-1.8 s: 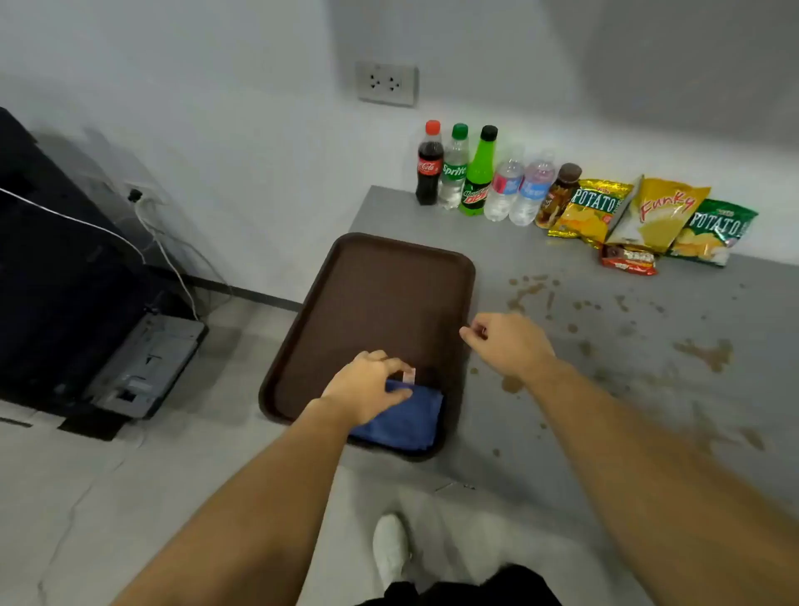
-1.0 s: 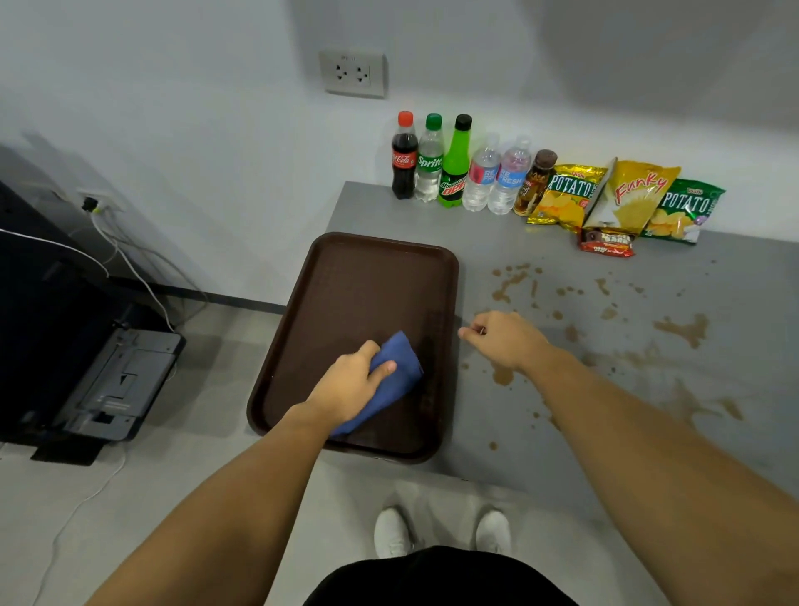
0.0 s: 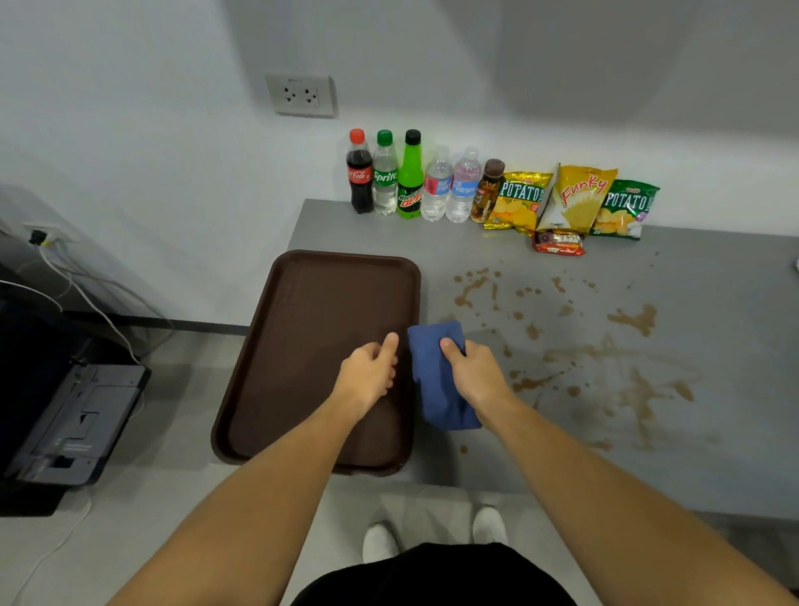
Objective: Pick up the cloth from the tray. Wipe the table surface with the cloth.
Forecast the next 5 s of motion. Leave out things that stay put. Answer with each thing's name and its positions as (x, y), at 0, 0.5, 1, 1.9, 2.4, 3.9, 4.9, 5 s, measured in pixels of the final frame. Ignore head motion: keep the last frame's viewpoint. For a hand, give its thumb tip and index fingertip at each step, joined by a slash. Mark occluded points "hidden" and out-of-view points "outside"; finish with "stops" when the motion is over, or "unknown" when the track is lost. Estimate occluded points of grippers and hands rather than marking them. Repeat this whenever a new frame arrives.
blue folded cloth: (438, 372) (455, 406) (446, 388) (525, 365) (489, 355) (572, 368) (598, 371) (584, 375)
left hand: (391, 334)/(396, 362) (393, 362)/(383, 376) (401, 353)/(394, 372) (438, 352)/(430, 369) (458, 360)/(448, 375) (479, 380)/(463, 348) (527, 385)/(511, 352) (527, 387)/(511, 355)
right hand: (447, 337)/(444, 359) (453, 381)/(467, 389) (440, 403)/(443, 366) (510, 386)/(518, 352) (471, 379)/(476, 345) (555, 386)/(568, 356) (577, 390)/(592, 360) (564, 393)/(578, 362)

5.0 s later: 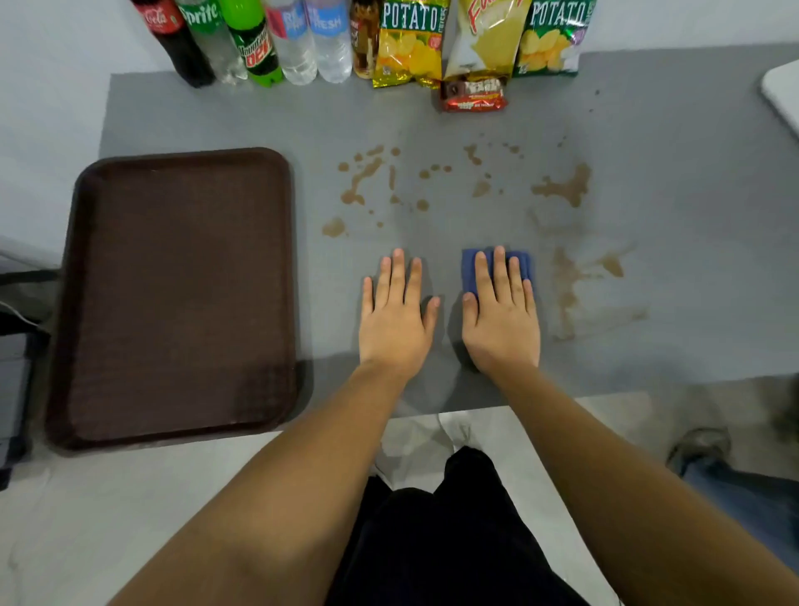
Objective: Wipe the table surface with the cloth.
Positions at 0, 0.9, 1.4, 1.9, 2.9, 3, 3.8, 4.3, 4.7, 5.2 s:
blue folded cloth: (496, 271) (524, 279) (567, 256) (545, 247) (587, 233) (610, 241) (518, 262) (523, 298) (521, 271) (446, 291)
left hand: (432, 296)/(412, 259) (433, 300)/(411, 260) (433, 301)/(412, 261) (432, 299)/(413, 259) (433, 298)/(414, 259) (434, 298)/(414, 259) (436, 299)/(415, 259) (449, 288)/(423, 261) (545, 292)/(522, 255) (488, 323)/(458, 285)
right hand: (475, 295)/(491, 255) (499, 304)/(517, 265) (548, 281)/(563, 241) (524, 269)/(536, 232) (570, 255)/(581, 217) (590, 264)/(605, 226) (498, 286)/(509, 244) (565, 266)/(566, 240) (566, 262)/(558, 233) (530, 261)/(524, 232)

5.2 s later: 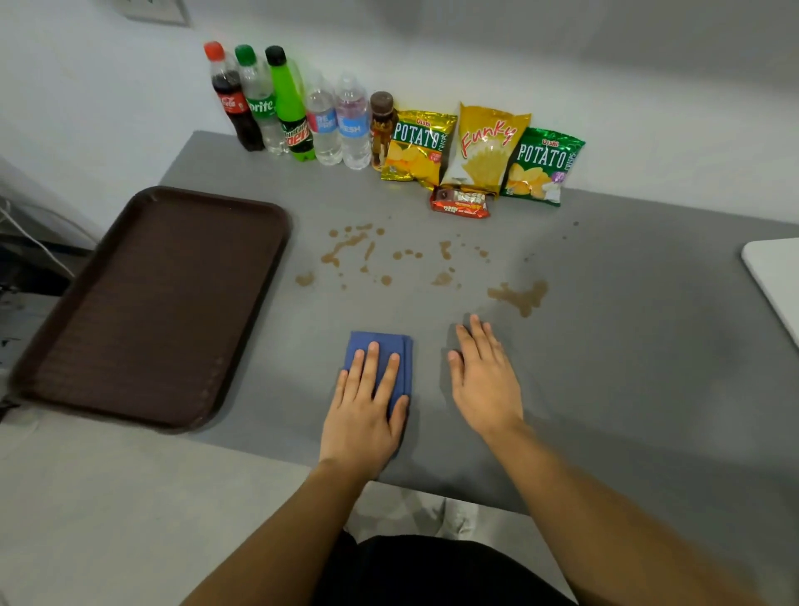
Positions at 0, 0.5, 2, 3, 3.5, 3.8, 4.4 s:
blue folded cloth: (378, 359) (293, 299) (359, 243) (382, 240) (338, 236) (378, 217) (407, 274)
left hand: (402, 398)/(387, 356) (313, 324)/(293, 294) (374, 270)/(369, 239) (395, 268)/(392, 238) (353, 263)/(346, 233) (393, 242)/(388, 213) (418, 291)/(413, 258)
right hand: (456, 352)/(463, 326) (430, 339)/(445, 309) stops

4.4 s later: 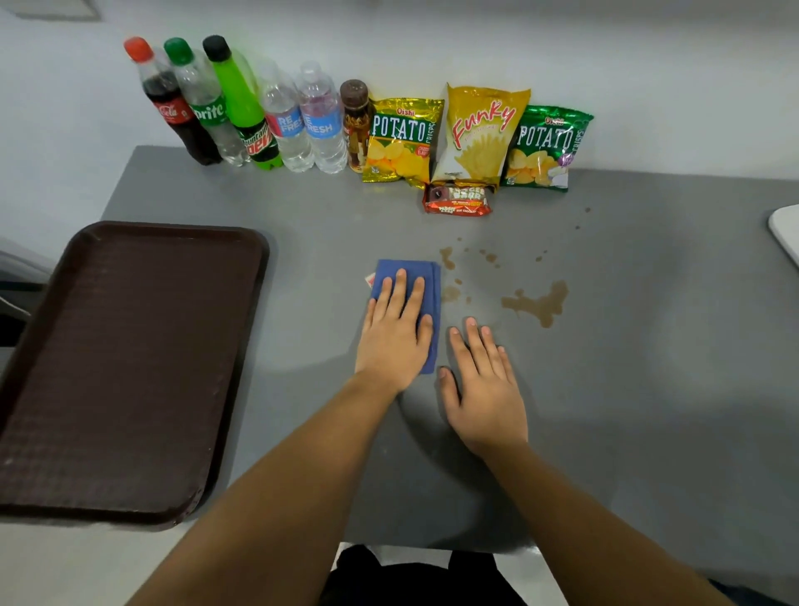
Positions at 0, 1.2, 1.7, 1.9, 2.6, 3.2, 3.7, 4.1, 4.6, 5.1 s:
blue folded cloth: (409, 294) (466, 265) (436, 275) (462, 256) (487, 288) (551, 305) (554, 235) (580, 262) (597, 215) (541, 273)
left hand: (426, 313)/(414, 274) (361, 318)/(346, 287) stops
right hand: (449, 370)/(459, 331) (448, 279)/(465, 244) (418, 295)/(431, 257) (446, 273)/(459, 237) (470, 306)/(484, 269) (526, 325)/(553, 292) (534, 247)/(554, 217) (556, 269)/(587, 244) (579, 219)/(603, 196) (517, 285)/(544, 256)

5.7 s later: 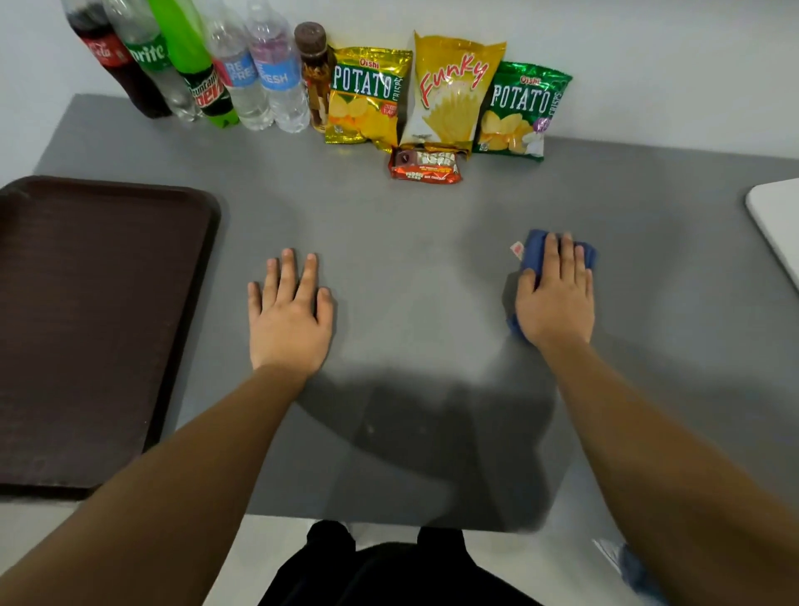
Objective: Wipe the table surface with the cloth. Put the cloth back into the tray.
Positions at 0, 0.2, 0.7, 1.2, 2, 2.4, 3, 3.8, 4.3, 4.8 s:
blue folded cloth: (557, 257) (527, 323) (481, 310) (399, 375) (354, 396) (316, 334) (238, 393) (244, 400) (178, 375) (119, 381)
left hand: (319, 291)/(305, 257) (321, 292)/(307, 257) (312, 289)/(299, 272) (230, 348)/(210, 396) (132, 361)/(110, 413) (91, 371)/(59, 423) (72, 368)/(40, 418) (118, 403)/(85, 445) (167, 430)/(164, 363) (74, 381)/(102, 372)
right hand: (532, 273)/(557, 240) (500, 346)/(527, 310) (463, 333)/(479, 290) (381, 409)/(392, 356) (330, 430)/(351, 380) (294, 360)/(315, 315) (211, 425)/(232, 373) (233, 351)/(252, 325) (179, 346)/(205, 331) (137, 340)/(161, 346)

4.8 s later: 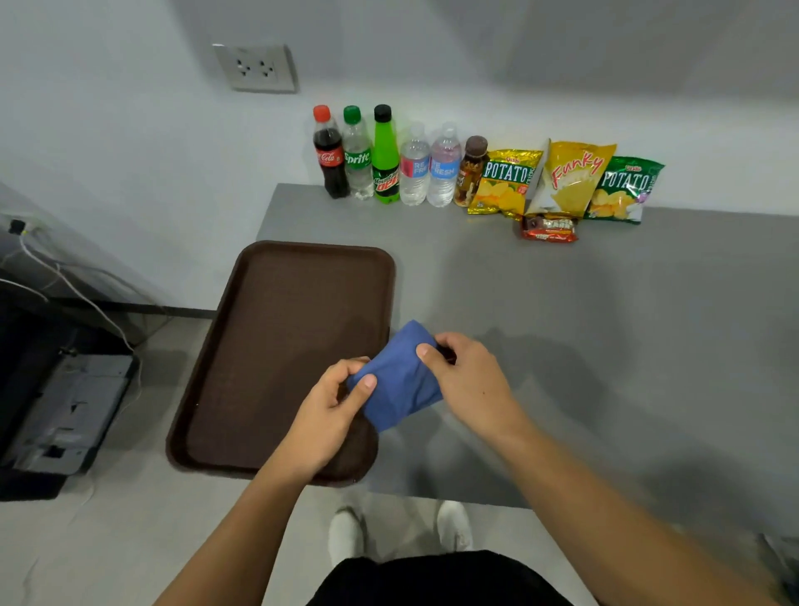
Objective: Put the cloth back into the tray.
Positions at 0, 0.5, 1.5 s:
blue folded cloth: (399, 376) (322, 417) (319, 436)
left hand: (371, 375)/(377, 372) (302, 389)/(307, 389) (311, 424)/(318, 397)
right hand: (423, 345)/(426, 352) (360, 401)/(370, 409) (331, 466)/(338, 426)

